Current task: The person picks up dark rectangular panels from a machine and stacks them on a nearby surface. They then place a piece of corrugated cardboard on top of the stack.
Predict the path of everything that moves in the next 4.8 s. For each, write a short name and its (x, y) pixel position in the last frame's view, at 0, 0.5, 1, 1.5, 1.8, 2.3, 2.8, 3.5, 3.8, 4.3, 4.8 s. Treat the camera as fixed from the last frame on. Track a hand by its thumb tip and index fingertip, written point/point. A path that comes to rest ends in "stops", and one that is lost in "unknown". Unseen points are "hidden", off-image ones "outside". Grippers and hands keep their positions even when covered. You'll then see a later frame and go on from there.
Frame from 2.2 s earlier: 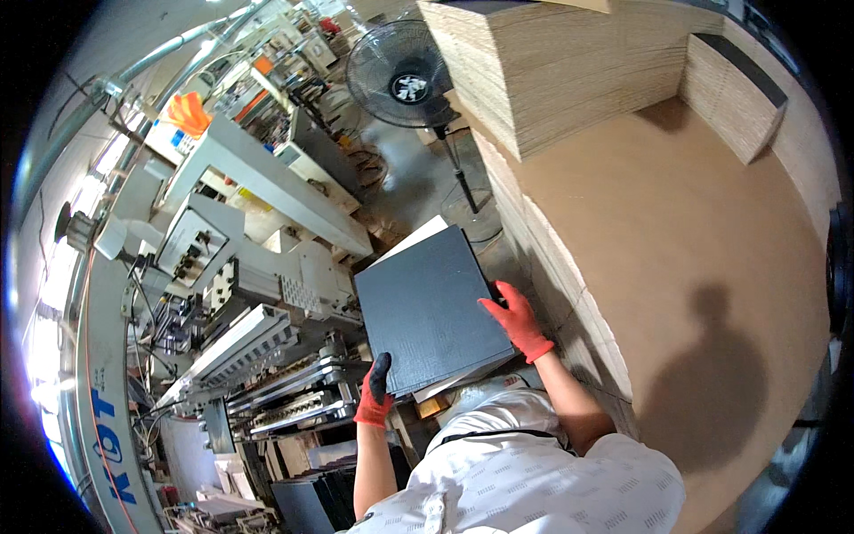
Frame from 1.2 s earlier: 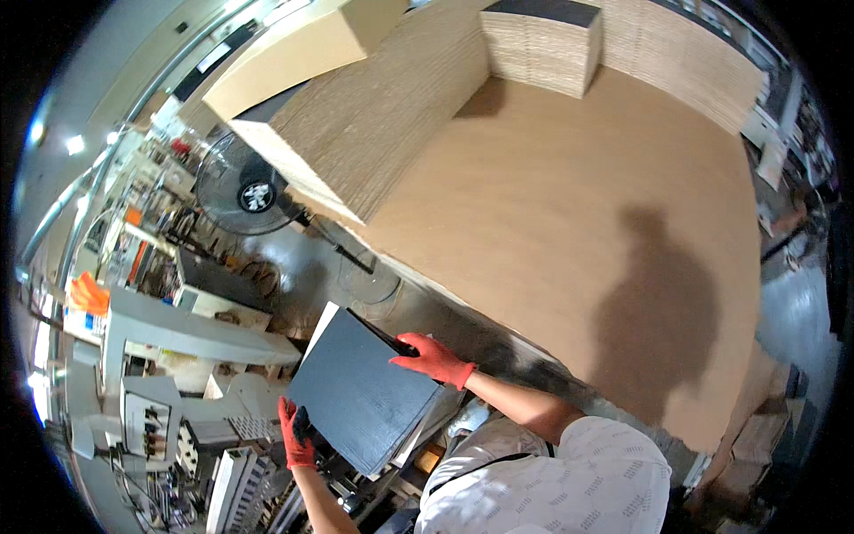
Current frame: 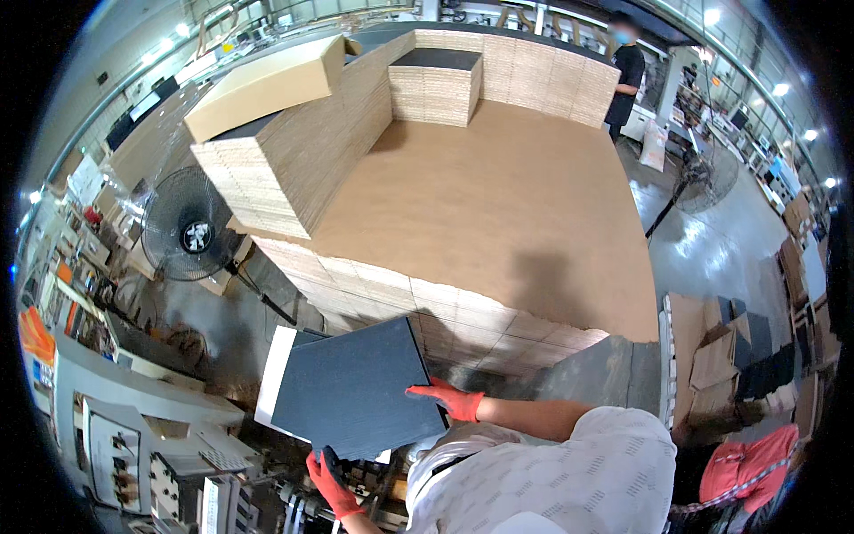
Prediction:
bundle of dark panels: (367, 388) (369, 368) (302, 396) (318, 385) (317, 384) (326, 377) (329, 370) (336, 364) (333, 367) (332, 364) (353, 397)
left hand: (324, 451)/(321, 447) (360, 435)/(343, 435) (331, 424)/(307, 418) (260, 390)/(246, 372) (265, 398)/(256, 379) (274, 397)/(267, 381) (277, 396)/(271, 381) (273, 389)/(273, 374) (266, 392)/(269, 374) (259, 385)/(258, 369) (300, 416)/(302, 405)
right hand: (419, 409)/(404, 390) (425, 331)/(417, 332) (323, 391)/(301, 339) (361, 390)/(340, 327) (381, 386)/(387, 335) (387, 382)/(393, 337) (390, 382)/(397, 337) (387, 392)/(385, 341) (392, 399)/(377, 350) (386, 381)/(371, 343) (380, 339)/(372, 345)

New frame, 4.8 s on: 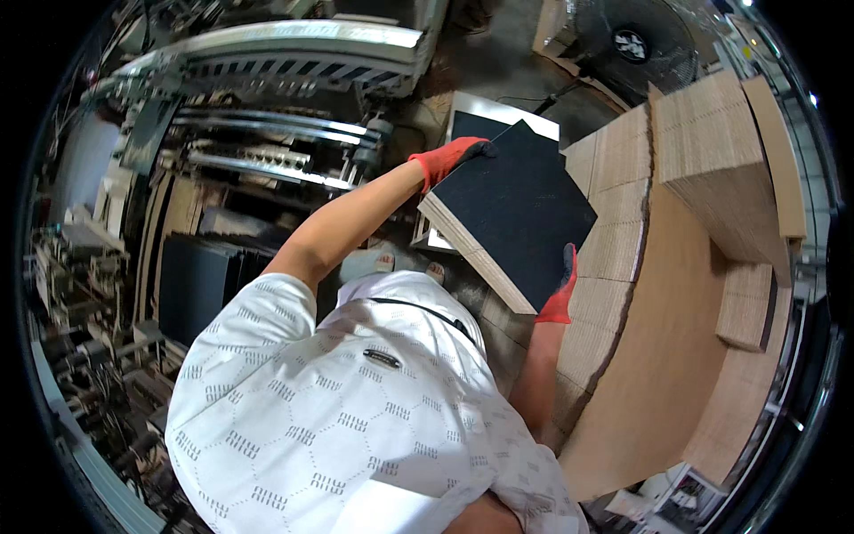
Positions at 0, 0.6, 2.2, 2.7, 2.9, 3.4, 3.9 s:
bundle of dark panels: (511, 216) (511, 216) (731, 353) (766, 337) (768, 326) (771, 312) (770, 318)
left hand: (492, 156)/(499, 157) (490, 155)/(495, 159) (750, 281)/(744, 286) (770, 272)/(766, 288) (774, 281)/(771, 289) (777, 311)/(765, 273) unknown
right hand: (571, 251)/(560, 239) (568, 252)/(559, 238) (726, 415)/(730, 391) (759, 390)/(759, 369) (763, 377)/(761, 360) (759, 361)/(761, 354) (765, 360)/(767, 354)

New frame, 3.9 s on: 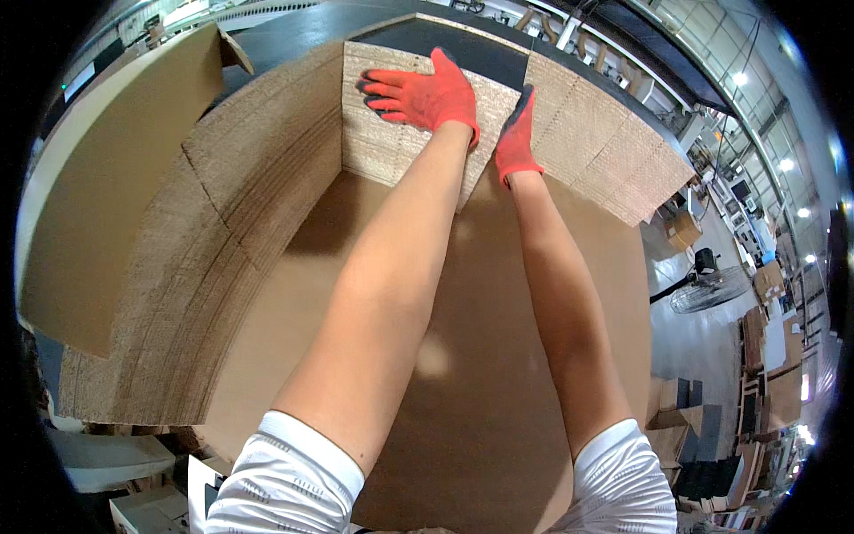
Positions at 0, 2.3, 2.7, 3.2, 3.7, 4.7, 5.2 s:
single dark panel: (215, 505) (215, 505) (215, 505) (266, 529) (272, 531) outside (248, 531)
right hand: (523, 91)/(511, 78) (537, 267)/(527, 255) (536, 260)/(535, 240) (529, 259)/(533, 245) (526, 262)/(532, 246) (528, 267)/(537, 249) (528, 267)/(537, 251)

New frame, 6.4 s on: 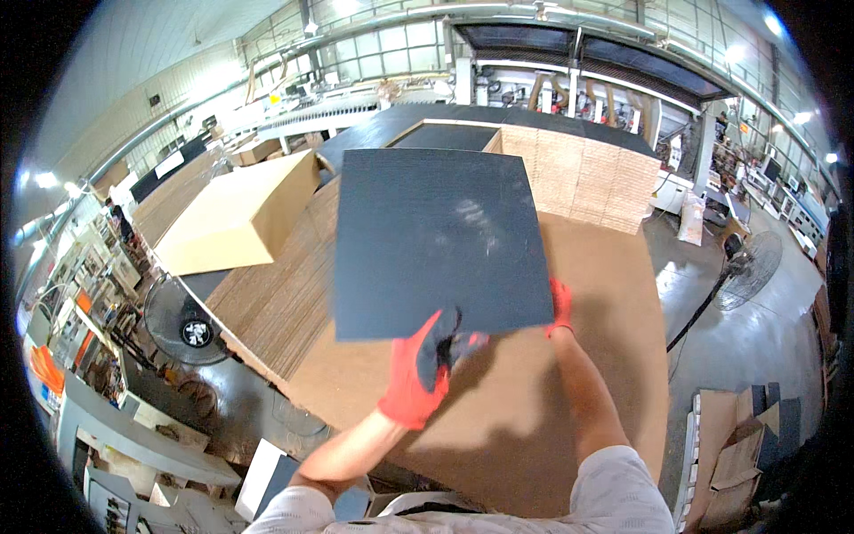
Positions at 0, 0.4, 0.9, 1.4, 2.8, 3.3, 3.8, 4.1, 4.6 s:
single dark panel: (440, 243) (454, 154) (444, 153) (432, 149) (431, 141) (433, 140) (441, 139) (403, 148) (403, 148)
left hand: (446, 343)/(450, 322) (486, 173)/(476, 167) (506, 200)/(499, 204) (463, 180)/(456, 159) (464, 162)/(453, 147) (464, 161)/(453, 147) (466, 162)/(458, 146) (432, 162)/(424, 147) (435, 161)/(428, 147)
right hand: (531, 291)/(538, 285) (530, 292)/(538, 287) (530, 295)/(538, 287) (529, 293)/(537, 284) (533, 295)/(538, 285) (534, 295)/(540, 285) (532, 297)/(541, 291) (512, 293)/(519, 288) (514, 293)/(523, 286)

